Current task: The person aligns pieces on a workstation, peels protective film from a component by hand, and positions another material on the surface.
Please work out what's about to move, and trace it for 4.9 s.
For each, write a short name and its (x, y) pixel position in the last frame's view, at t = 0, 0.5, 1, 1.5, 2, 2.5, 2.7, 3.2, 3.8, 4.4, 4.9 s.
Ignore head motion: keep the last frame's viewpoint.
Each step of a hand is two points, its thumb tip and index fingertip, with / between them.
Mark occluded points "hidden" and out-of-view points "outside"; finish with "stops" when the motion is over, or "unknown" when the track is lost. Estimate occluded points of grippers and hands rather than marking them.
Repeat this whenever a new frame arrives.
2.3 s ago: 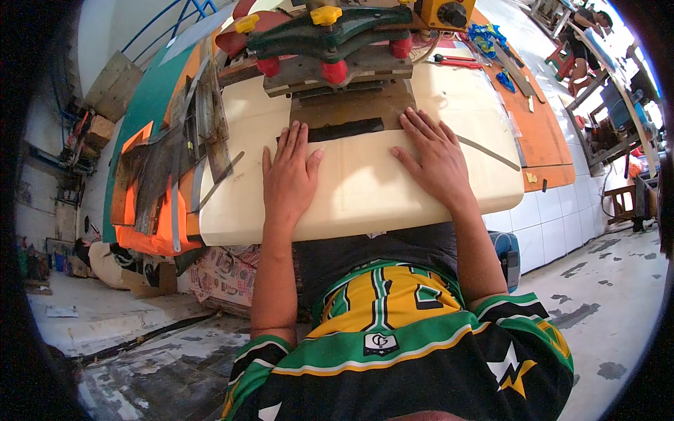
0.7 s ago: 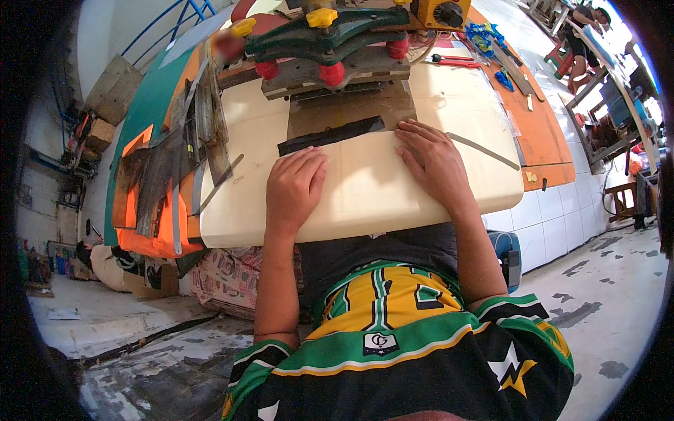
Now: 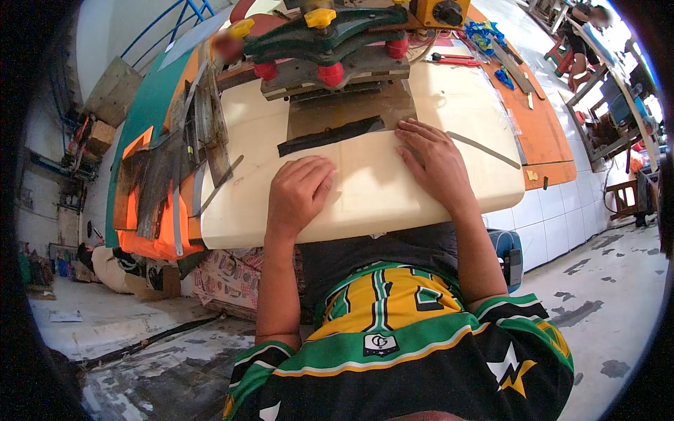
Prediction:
left hand: (332, 172)/(328, 165) (335, 177)/(333, 172) (337, 178)/(334, 173) (338, 180)/(335, 165) (344, 173)/(325, 132) unknown

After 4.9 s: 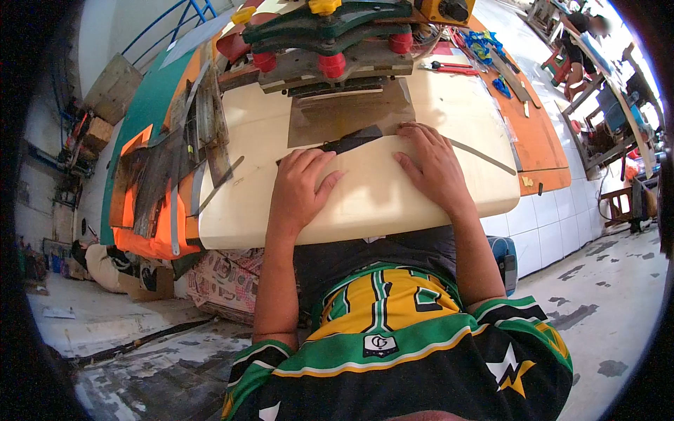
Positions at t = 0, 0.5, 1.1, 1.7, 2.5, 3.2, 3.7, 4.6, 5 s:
black strip: (335, 146) (339, 161) (346, 169) (345, 162) (337, 150) (342, 160) (334, 155) stops
left hand: (339, 174)/(329, 154) (345, 178)/(337, 153) (350, 189)/(349, 160) (351, 185)/(348, 149) (346, 180)/(334, 137) (351, 187)/(344, 145) (347, 175)/(328, 135) (350, 176)/(332, 131) (343, 171)/(331, 136)
right hand: (400, 154)/(404, 132) (400, 154)/(401, 133) (401, 151)/(403, 125) (391, 152)/(402, 119) (393, 147)/(407, 115) (383, 152)/(398, 118) unknown

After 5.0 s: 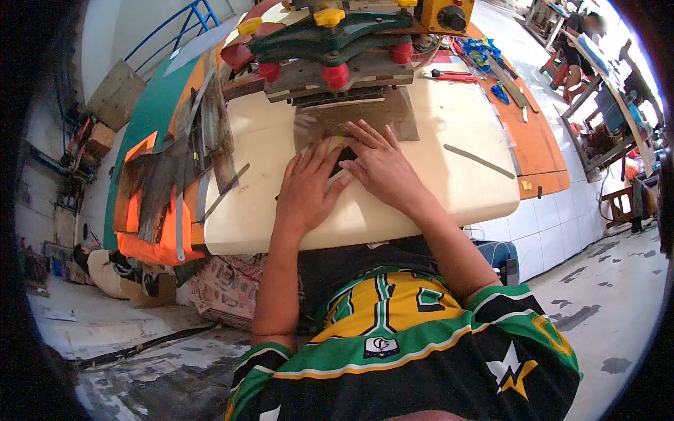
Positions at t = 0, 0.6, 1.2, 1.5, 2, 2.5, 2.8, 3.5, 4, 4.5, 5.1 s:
black strip: (341, 161) (339, 161) (341, 161) (341, 161) (338, 163) (352, 155) (359, 158) (357, 176) (390, 197) stops
translucent brown film sheet: (356, 119) (359, 120) (362, 123) (369, 125) (363, 154) (354, 177) (352, 180) (345, 186) (356, 185) stops
left hand: (347, 179)/(335, 145) (346, 180)/(336, 145) (346, 178)/(332, 145) (346, 179)/(333, 145) (344, 179)/(329, 143) (336, 177)/(328, 141) (335, 178)/(329, 139) (340, 184)/(319, 136) (343, 187)/(353, 163) (299, 170)/(346, 150) (287, 164)/(347, 142)
right hand: (345, 165)/(350, 143) (368, 140)/(366, 127) (377, 136)/(377, 132) (379, 142)/(382, 142) (355, 172)/(365, 176) (391, 157)/(392, 150) (389, 164)/(386, 146) (388, 167)/(391, 165) stops

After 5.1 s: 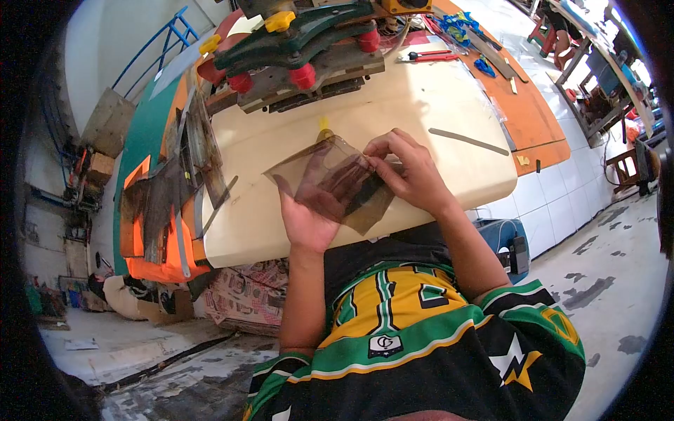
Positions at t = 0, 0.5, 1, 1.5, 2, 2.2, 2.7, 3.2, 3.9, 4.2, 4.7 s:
translucent brown film sheet: (337, 182) (337, 182) (337, 183) (338, 181) (336, 182) (334, 181) (347, 187) (346, 189) (348, 187) stops
left hand: (269, 172)/(325, 141) (269, 174)/(322, 142) (268, 174)/(326, 142) (267, 173)/(337, 145) (259, 180)/(336, 146) (255, 183)/(336, 144) (266, 179)/(342, 150) (323, 182)/(353, 161) (323, 181)/(345, 166) (325, 187)/(344, 178) (321, 206)/(344, 204)
right hand: (371, 161)/(371, 153) (372, 162)/(367, 151) (370, 163)/(369, 159) (373, 157)/(375, 154) (377, 149)/(381, 148) (376, 155)/(375, 149) (372, 165)/(370, 160) (374, 170)/(372, 161) (372, 163)/(376, 156) (379, 153)/(382, 149) (391, 141)/(395, 141)

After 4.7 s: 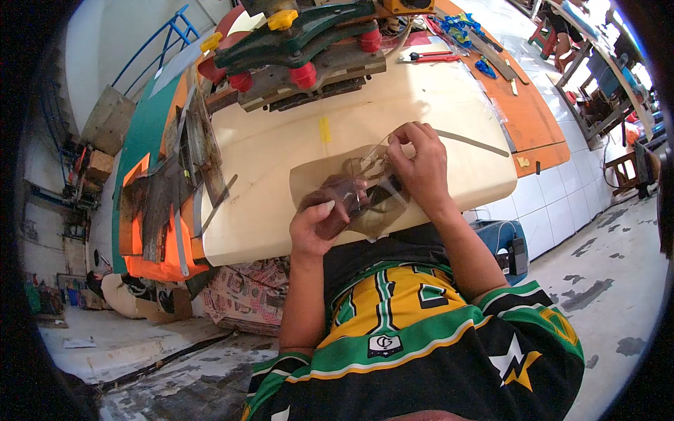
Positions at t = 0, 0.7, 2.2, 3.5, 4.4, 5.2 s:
left hand: (321, 206)/(344, 204) (341, 212)/(347, 177) (353, 217)/(369, 186) (356, 217)/(366, 198) (326, 186)/(327, 162) (348, 213)/(356, 202)
right hand: (391, 142)/(396, 141) (376, 161)/(376, 155) (374, 170)/(370, 168) (388, 144)/(392, 146) (370, 173)/(373, 168) (436, 114)/(426, 126)

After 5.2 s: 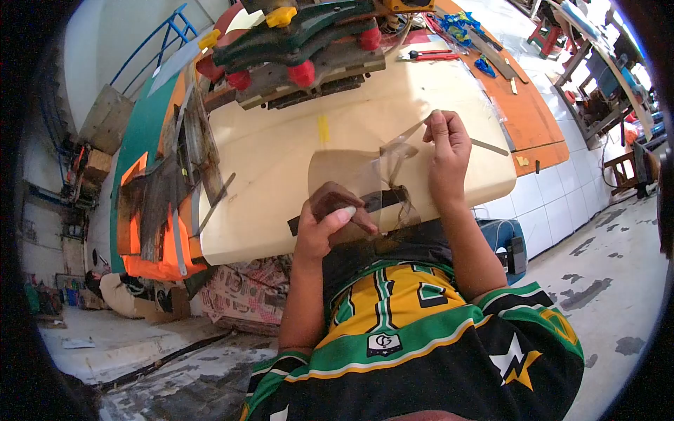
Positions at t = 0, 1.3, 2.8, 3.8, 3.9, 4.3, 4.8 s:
translucent brown film sheet: (360, 195) (356, 191) (371, 211) stops
narrow translucent film strip: (406, 134) (392, 121) (401, 134) (406, 134) (405, 135) stops
left hand: (347, 212)/(354, 201) (337, 221)/(349, 202) (357, 168)/(356, 184) (347, 163)/(347, 178) (347, 163)/(347, 178) (353, 164)/(353, 177) (355, 165)/(354, 177)
right hand: (436, 112)/(426, 124) (380, 156)/(378, 145) (367, 182)/(371, 173) stops

